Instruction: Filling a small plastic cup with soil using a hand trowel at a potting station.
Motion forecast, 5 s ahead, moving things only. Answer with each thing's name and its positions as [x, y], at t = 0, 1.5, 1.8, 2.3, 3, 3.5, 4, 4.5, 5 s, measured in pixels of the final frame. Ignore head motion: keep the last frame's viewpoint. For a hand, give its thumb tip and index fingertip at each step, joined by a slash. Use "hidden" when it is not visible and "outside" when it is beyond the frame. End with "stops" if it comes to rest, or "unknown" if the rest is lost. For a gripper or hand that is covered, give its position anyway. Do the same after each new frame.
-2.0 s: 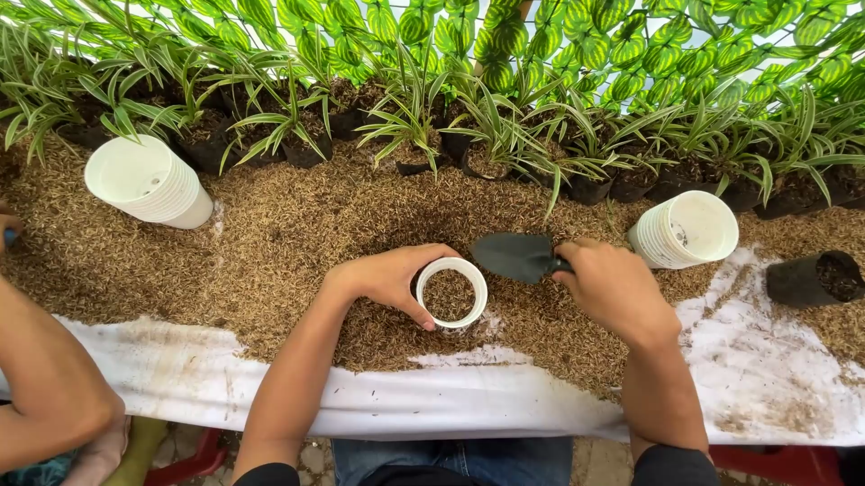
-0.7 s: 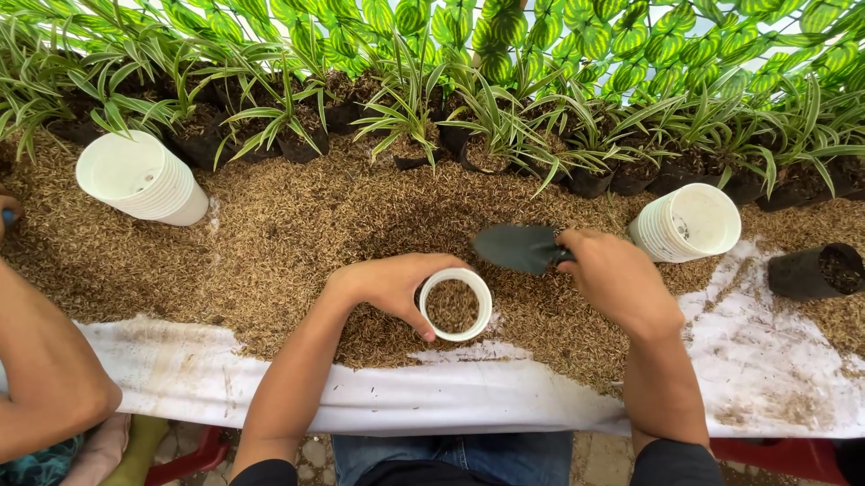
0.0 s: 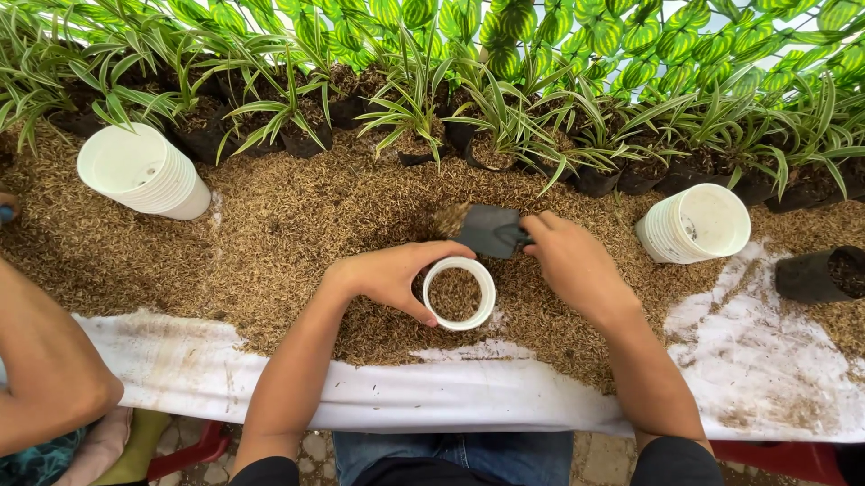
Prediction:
small white plastic cup with soil: [458, 293] [458, 270] stops
black hand trowel: [497, 232] [502, 241] [503, 238] [507, 238] [505, 228] [497, 250] [508, 243] [519, 229] [501, 241]
left hand: [436, 327]/[477, 255] [470, 315]/[477, 228] [467, 314]/[467, 235] [466, 311]/[459, 238] [466, 310]/[469, 233] [456, 307]/[478, 229] [458, 307]/[468, 234] [444, 306]/[464, 236] [450, 307]/[465, 233]
right hand: [532, 251]/[524, 237] [470, 271]/[466, 265] [469, 256]/[468, 258] [463, 250]/[458, 243] [474, 259]/[485, 259] [458, 271]/[463, 273] [461, 246]/[468, 252] [478, 255]/[481, 253] [470, 268]/[469, 269]

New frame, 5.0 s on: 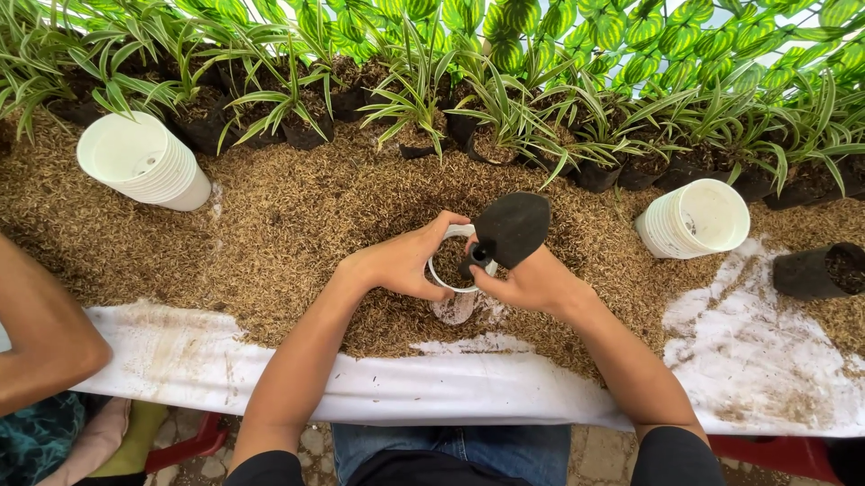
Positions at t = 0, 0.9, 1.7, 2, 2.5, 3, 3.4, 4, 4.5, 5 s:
left hand: [452, 300]/[467, 227] [465, 298]/[471, 226] [448, 302]/[468, 235] [439, 287]/[475, 226] [464, 314]/[480, 230] [458, 308]/[476, 236] stops
right hand: [472, 262]/[471, 263] [474, 240]/[478, 251] [463, 245]/[461, 248] [465, 248]/[461, 247] [462, 254]/[456, 250] [456, 260]/[453, 259] [464, 268]/[466, 267] [470, 262]/[473, 260] [472, 282]/[472, 277] [480, 276]/[475, 269]

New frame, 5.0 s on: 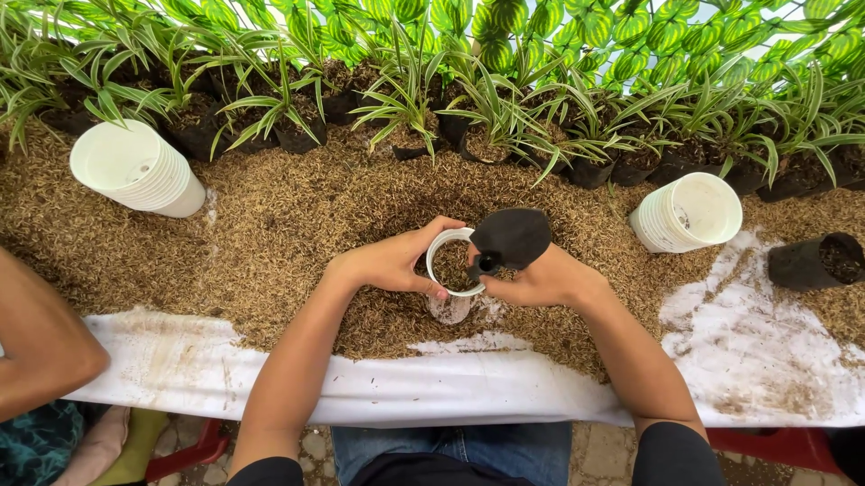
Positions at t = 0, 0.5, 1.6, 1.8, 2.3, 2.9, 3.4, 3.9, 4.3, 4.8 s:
black hand trowel: [506, 243] [508, 234] [500, 235] [498, 247] [507, 238] [498, 232] [514, 225] [500, 228] [507, 230] [515, 228]
right hand: [473, 273]/[469, 267] [477, 257]/[471, 248] [464, 262]/[469, 265] [460, 256]/[462, 255] [459, 255]/[470, 256] [456, 245]/[459, 251] [466, 240]/[474, 240] [467, 264]/[472, 259] [464, 253]/[466, 246] [470, 239]/[472, 240]

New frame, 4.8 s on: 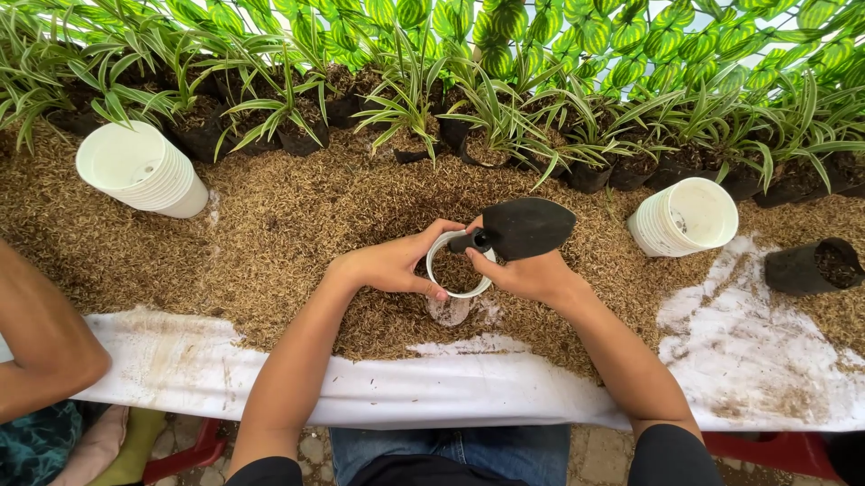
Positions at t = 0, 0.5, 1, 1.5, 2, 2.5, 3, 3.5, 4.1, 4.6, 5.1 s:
black hand trowel: [515, 231] [499, 236] [499, 246] [495, 246] [506, 237] [506, 233] [505, 230] [500, 239] [498, 241] [491, 236] [503, 235]
right hand: [470, 241]/[472, 242] [455, 251]/[457, 252] [458, 275]/[460, 271] [467, 279]/[466, 273] [475, 259]/[478, 261] [475, 269]/[473, 266] [468, 246]/[464, 245] [460, 259]/[465, 263] [459, 246]/[466, 252] [452, 261]/[466, 265] [462, 250]/[460, 245]

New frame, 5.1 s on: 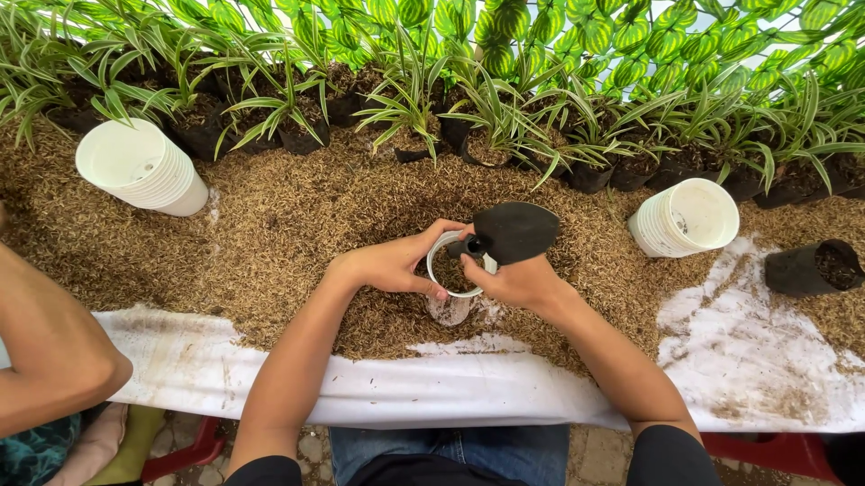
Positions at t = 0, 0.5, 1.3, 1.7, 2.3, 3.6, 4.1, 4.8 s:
small white plastic cup with soil: [458, 266] [458, 266] [449, 296] [450, 295] [456, 268] stops
black hand trowel: [504, 235] [495, 235] [504, 255] [490, 238] [517, 221] [525, 235] [509, 238] [502, 244]
left hand: [454, 301]/[471, 232] [450, 303]/[467, 233] [421, 326]/[467, 259] [425, 326]/[468, 258] [450, 316]/[470, 218] [463, 310]/[475, 231] stops
right hand: [463, 250]/[461, 245] [458, 246]/[460, 252] [532, 277]/[538, 265] [522, 259]/[523, 249] [560, 243]/[560, 222] [474, 253]/[471, 237] [467, 252]/[464, 237] [450, 257]/[459, 256]

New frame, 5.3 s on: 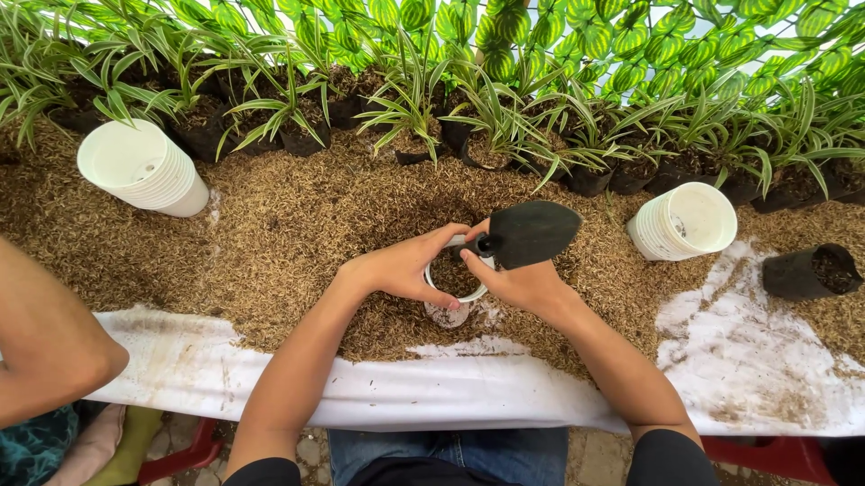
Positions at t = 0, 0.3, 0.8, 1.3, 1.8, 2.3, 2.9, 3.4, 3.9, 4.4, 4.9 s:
left hand: [465, 309]/[476, 230] [465, 310]/[476, 232] [458, 309]/[455, 240] [459, 305]/[472, 234] [452, 305]/[475, 235] stops
right hand: [466, 251]/[467, 239] [460, 256]/[463, 243] [465, 253]/[465, 241] [469, 251]/[470, 240] [470, 262]/[474, 260] [469, 235]/[486, 250] [451, 261]/[456, 254] [459, 263]/[465, 261] [470, 236]/[481, 248] [467, 262]/[484, 270] [458, 258]/[466, 259]

